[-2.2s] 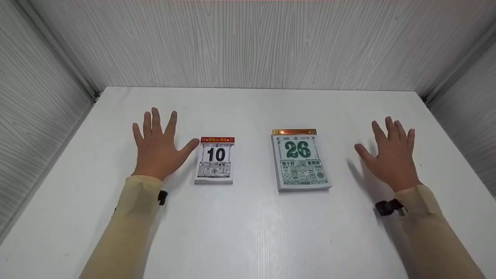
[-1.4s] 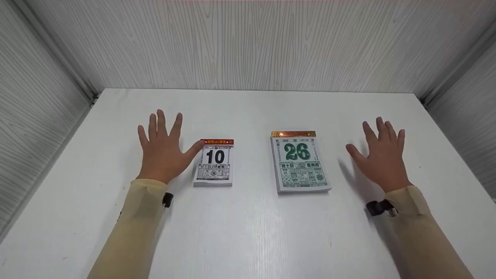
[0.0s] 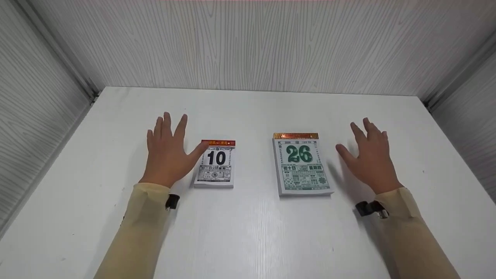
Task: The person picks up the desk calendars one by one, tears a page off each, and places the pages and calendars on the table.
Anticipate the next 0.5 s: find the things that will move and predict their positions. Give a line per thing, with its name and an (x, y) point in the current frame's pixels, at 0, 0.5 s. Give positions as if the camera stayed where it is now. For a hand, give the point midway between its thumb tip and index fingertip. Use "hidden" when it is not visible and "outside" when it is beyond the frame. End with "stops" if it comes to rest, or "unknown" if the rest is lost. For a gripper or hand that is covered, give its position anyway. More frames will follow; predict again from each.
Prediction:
right hand: (342, 132) (321, 134)

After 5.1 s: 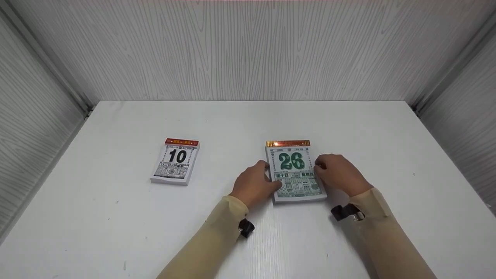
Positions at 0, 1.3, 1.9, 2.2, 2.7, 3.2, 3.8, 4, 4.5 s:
large gold-topped tear-off calendar: (295, 170) (268, 179) (268, 179) (268, 179) (267, 184) (267, 187) (267, 186) (267, 186) (267, 181)
calendar page with green 26: (295, 172) (268, 181) (269, 181) (269, 180) (268, 185) (268, 188) (268, 188) (267, 188) (267, 183)
left hand: (272, 172) (245, 182) (240, 172) (240, 174) (241, 181) (239, 176) (240, 179) (243, 181) (244, 169)
right hand: (311, 165) (287, 175) (286, 174) (285, 175) (288, 181) (286, 180) (286, 177) (286, 177) (287, 172)

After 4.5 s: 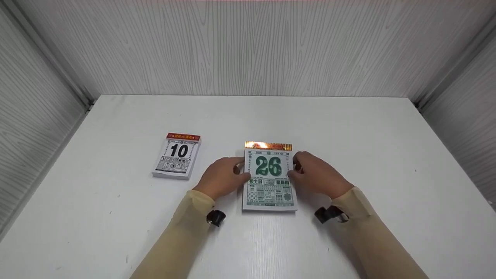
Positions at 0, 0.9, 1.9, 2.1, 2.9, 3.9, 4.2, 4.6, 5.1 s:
large gold-topped tear-off calendar: (269, 176) (273, 146) (274, 140) (271, 144) (268, 146) stops
calendar page with green 26: (269, 178) (273, 149) (274, 145) (272, 148) (268, 150) stops
left hand: (246, 164) (245, 134) (245, 128) (244, 126) (244, 124) (240, 122) stops
right hand: (288, 167) (292, 131) (291, 126) (289, 128) (286, 132) (261, 170) (256, 183) (258, 176) (257, 173)

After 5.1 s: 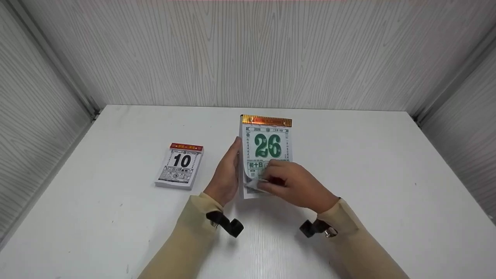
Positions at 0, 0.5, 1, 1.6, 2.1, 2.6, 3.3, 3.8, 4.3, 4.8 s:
large gold-topped tear-off calendar: (267, 157) (267, 157) (266, 157) (261, 152) (262, 159) (267, 162) (269, 161) (271, 164) (272, 173) (275, 169)
calendar page with green 26: (268, 160) (269, 158) (269, 157) (264, 154) (275, 143) (288, 144) (280, 157) (291, 151) (298, 148) (295, 135)
left hand: (242, 132) (242, 134) (250, 141) (244, 135) (250, 142) (249, 140) (250, 140) (251, 145) (256, 151) (252, 144)
right hand: (258, 184) (269, 177) (262, 168) (254, 172) (277, 149) (287, 131) (283, 159) (285, 138) (293, 130) (298, 112)

